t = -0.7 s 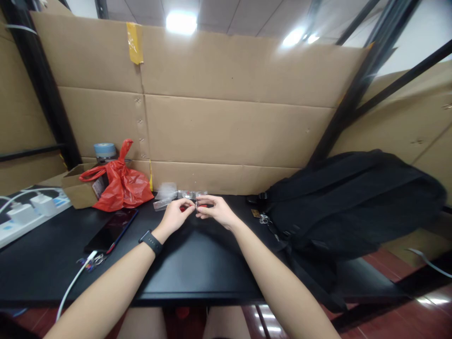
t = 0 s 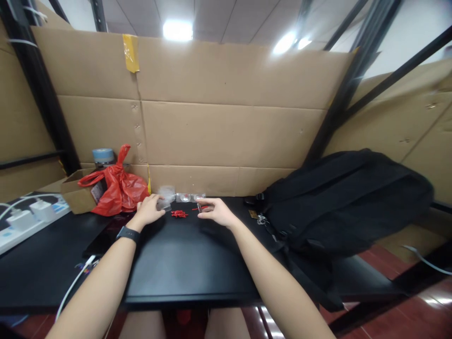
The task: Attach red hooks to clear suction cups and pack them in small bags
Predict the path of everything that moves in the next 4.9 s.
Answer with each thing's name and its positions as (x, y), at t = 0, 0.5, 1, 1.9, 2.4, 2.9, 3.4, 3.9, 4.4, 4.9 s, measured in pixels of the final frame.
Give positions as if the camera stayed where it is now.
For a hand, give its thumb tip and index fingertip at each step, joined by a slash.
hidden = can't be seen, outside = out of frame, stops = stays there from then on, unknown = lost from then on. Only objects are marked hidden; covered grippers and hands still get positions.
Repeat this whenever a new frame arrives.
clear suction cup: (203, 207) (212, 201) (218, 200) (217, 209) (217, 219) (214, 217) (207, 211) (202, 212) (201, 213) (200, 217)
small red hook: (201, 208) (213, 202) (219, 200) (218, 209) (218, 219) (215, 216) (207, 210) (202, 211) (201, 212) (200, 217)
small clear plastic bag: (162, 202) (162, 193) (205, 229) (204, 219) (202, 218) (201, 216) (203, 217) (202, 216) (201, 214) (200, 217)
left hand: (162, 210)/(164, 200) (162, 194)/(156, 187) (204, 225)/(205, 217) (203, 227)/(209, 227) (206, 239)/(213, 233) (205, 235)/(212, 232) (203, 235)/(211, 233) (199, 231)/(198, 220) (191, 214)/(196, 212) (195, 222)/(195, 218)
right hand: (198, 217)/(195, 201) (206, 211)/(203, 197) (212, 208)/(210, 195) (219, 219)/(212, 209) (218, 234)/(215, 222) (217, 225)/(209, 218) (205, 216)/(206, 210) (211, 233)/(209, 219) (208, 216)/(209, 218) (204, 222)/(201, 214)

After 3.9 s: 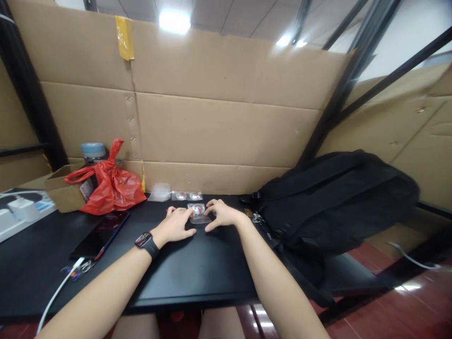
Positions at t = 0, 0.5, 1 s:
left hand: (195, 230)/(194, 219) (188, 213)/(192, 211) (191, 221)/(191, 217)
right hand: (207, 232)/(205, 218) (205, 215)/(205, 216) (200, 221)/(197, 212)

